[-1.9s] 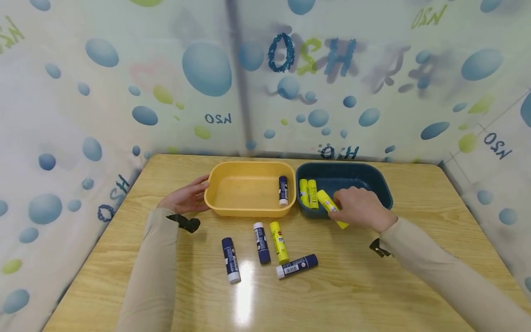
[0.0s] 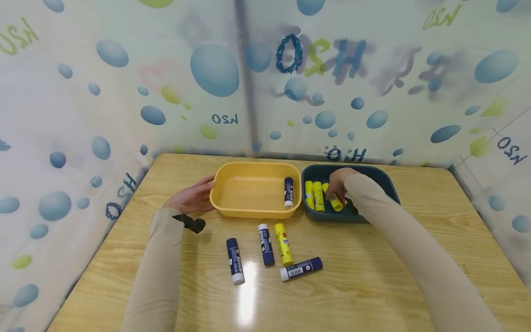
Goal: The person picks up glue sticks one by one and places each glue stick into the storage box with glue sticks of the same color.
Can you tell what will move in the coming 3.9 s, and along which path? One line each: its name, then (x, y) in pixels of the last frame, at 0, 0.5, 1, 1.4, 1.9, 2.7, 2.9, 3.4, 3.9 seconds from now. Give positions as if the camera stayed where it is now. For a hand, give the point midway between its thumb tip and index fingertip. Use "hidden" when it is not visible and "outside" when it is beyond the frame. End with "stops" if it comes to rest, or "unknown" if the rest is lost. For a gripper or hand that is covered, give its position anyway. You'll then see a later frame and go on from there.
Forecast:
right hand: (330, 201) (328, 204) (324, 198) (319, 203) (318, 210) (305, 223) (302, 228) (292, 239) (284, 241)

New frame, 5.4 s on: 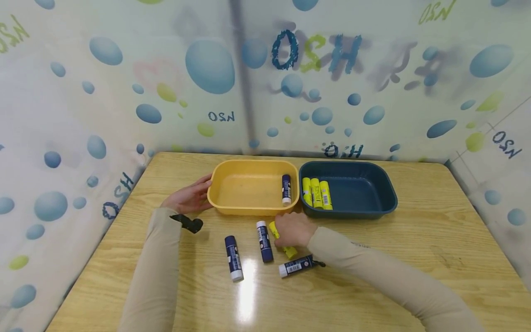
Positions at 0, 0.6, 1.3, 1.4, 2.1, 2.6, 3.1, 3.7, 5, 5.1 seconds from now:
yellow glue stick: (283, 240) (284, 239) (289, 236) (291, 236) (296, 232) (303, 227) (313, 224) (322, 215) (344, 198) (344, 197)
right hand: (273, 238) (274, 238) (279, 236) (281, 235) (285, 231) (293, 226) (303, 223) (312, 215) (336, 197) (336, 196)

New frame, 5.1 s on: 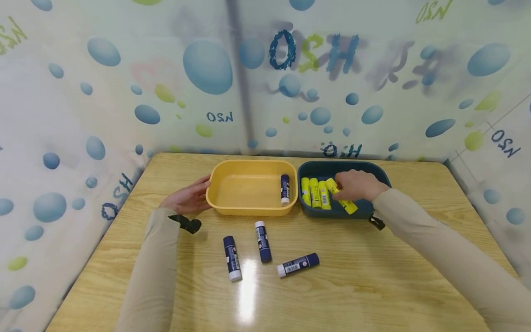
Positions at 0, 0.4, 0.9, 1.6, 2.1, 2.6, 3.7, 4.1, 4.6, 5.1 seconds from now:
right hand: (334, 196) (335, 193) (333, 192) (330, 197) (332, 193) (333, 191) (328, 204) (321, 210) (314, 219) (308, 238)

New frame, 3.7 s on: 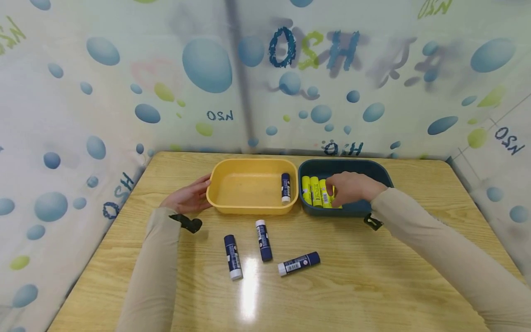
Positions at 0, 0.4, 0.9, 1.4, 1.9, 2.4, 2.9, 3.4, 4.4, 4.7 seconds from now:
navy glue stick with white base: (299, 263) (299, 263) (299, 263) (299, 263) (299, 263) (299, 263) (297, 264) (296, 265) (294, 253) (294, 246)
right hand: (328, 202) (322, 208) (315, 217) (308, 237) (301, 255) (297, 266) (294, 268) (291, 268) (286, 258) (288, 253)

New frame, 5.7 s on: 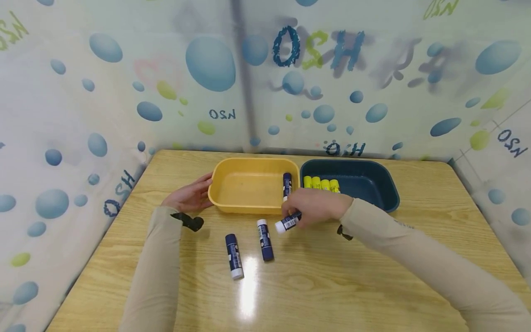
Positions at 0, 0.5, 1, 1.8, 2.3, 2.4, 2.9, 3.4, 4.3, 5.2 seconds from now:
navy glue stick with white base: (294, 219) (292, 208) (289, 198) (285, 192) hidden hidden hidden hidden (280, 190) (280, 190)
right hand: (286, 225) (288, 215) (285, 206) (280, 192) (276, 198) (275, 199) (273, 201) (269, 200) (267, 233) (260, 240)

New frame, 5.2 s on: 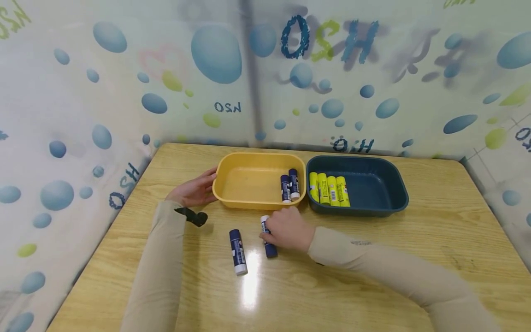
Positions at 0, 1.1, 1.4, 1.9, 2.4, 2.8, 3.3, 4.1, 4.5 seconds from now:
navy glue stick with white base: (269, 236) (268, 234) (269, 234) (273, 229) (274, 216) (277, 207) (281, 197) (282, 184) (280, 181)
right hand: (264, 237) (265, 236) (265, 237) (268, 232) (270, 219) (272, 210) (278, 197) (280, 182) (277, 179)

